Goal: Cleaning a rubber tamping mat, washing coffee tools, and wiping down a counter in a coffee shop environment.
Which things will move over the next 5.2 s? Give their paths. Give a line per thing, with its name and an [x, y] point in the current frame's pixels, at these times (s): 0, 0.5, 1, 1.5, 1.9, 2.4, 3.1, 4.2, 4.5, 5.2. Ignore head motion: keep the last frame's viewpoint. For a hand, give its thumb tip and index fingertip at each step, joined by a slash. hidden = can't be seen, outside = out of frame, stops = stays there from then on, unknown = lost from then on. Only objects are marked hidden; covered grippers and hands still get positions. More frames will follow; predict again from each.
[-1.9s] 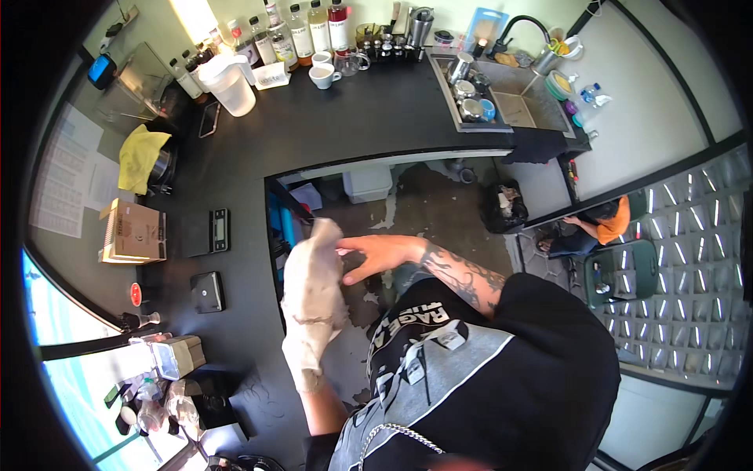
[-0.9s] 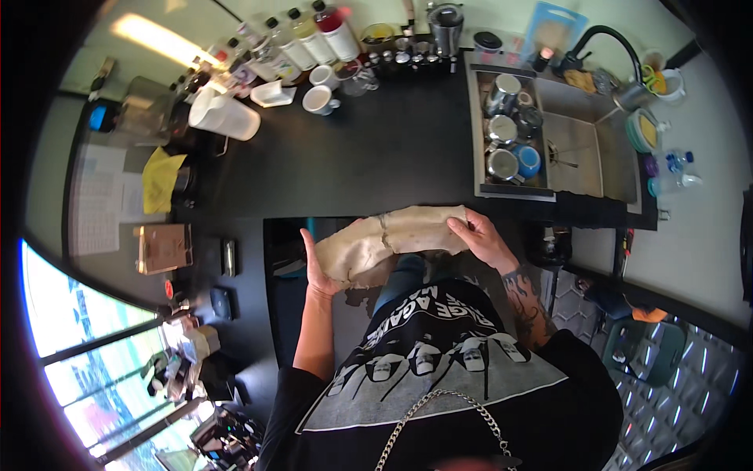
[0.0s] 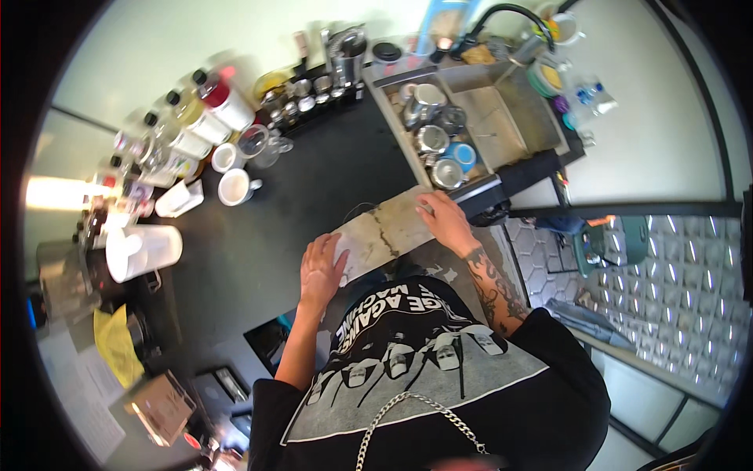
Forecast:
long twisted metal bar spoon: hidden hidden hidden hidden [492, 118] [510, 117] [512, 117] [504, 124] [500, 113] [496, 135]
yellow and green sponge: [549, 77] [549, 77] [549, 77] [549, 77] [549, 77] [538, 76] [544, 69] [506, 95] [500, 113] [511, 109]
left hand: [345, 253]/[339, 235] [368, 215]/[359, 193] [438, 193]/[426, 175] [486, 177]/[474, 158] [503, 134]/[493, 135] [514, 136]/[516, 143] [511, 134]/[517, 131] [504, 132]/[501, 123] [497, 129]/[498, 134] [493, 139]/[498, 142]
right hand: [420, 212]/[421, 200] [508, 167]/[505, 155] [535, 92]/[534, 89] [470, 129]/[464, 128] [496, 124]/[494, 127] [534, 74]/[545, 71] [537, 75]/[541, 61] [502, 106]/[496, 94] [500, 105]/[487, 108] [504, 123]/[499, 107]

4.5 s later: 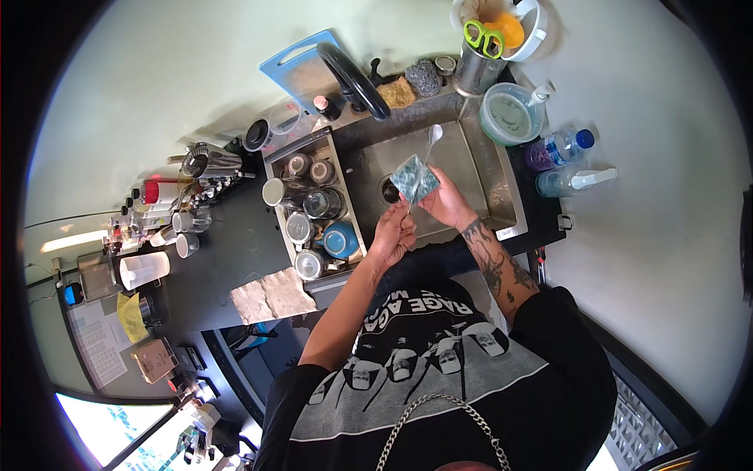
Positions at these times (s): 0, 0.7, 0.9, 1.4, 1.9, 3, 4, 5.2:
long twisted metal bar spoon: [419, 177] [410, 206] [421, 197] [399, 201] [388, 197] [396, 167] [397, 207] [399, 172]
yellow and green sponge: [414, 179] [421, 177] [465, 123] [512, 110] stops
black faucet lever: [374, 67] [374, 67] [374, 67] [374, 67] [377, 67] [392, 90] stops
left hand: [405, 202]/[410, 206] [405, 211]/[411, 216] [407, 217]/[413, 221] [388, 215]/[398, 222] [378, 216]/[388, 222] [385, 193]/[394, 198] [381, 229]/[387, 234] [399, 169]/[398, 164]
right hand: [428, 163]/[406, 169] [419, 193]/[410, 173] [458, 140]/[459, 119] [490, 116]/[503, 103] [386, 86]/[377, 66] [393, 163]/[387, 169] [409, 167]/[404, 175] [408, 181]/[407, 171]

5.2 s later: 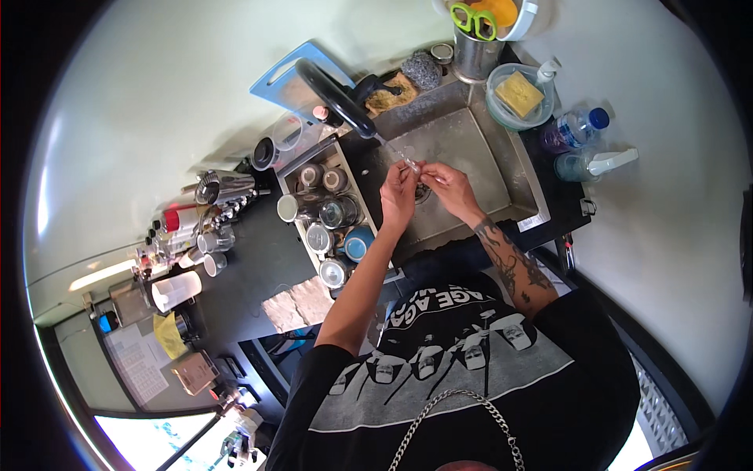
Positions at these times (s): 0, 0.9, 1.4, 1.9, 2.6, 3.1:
long twisted metal bar spoon: [412, 171] [402, 160] [396, 156] [391, 159] [436, 171] [374, 222]
left hand: [411, 168]/[410, 162] [398, 151]/[413, 155] [392, 149]/[400, 150] [417, 160]/[417, 163] [387, 147]/[395, 149] [350, 176]/[354, 178]
right hand: [423, 178]/[421, 167] [407, 157]/[400, 157] [392, 145]/[391, 146] [441, 154]/[435, 154] [486, 198]/[483, 197] [393, 239]/[386, 241]

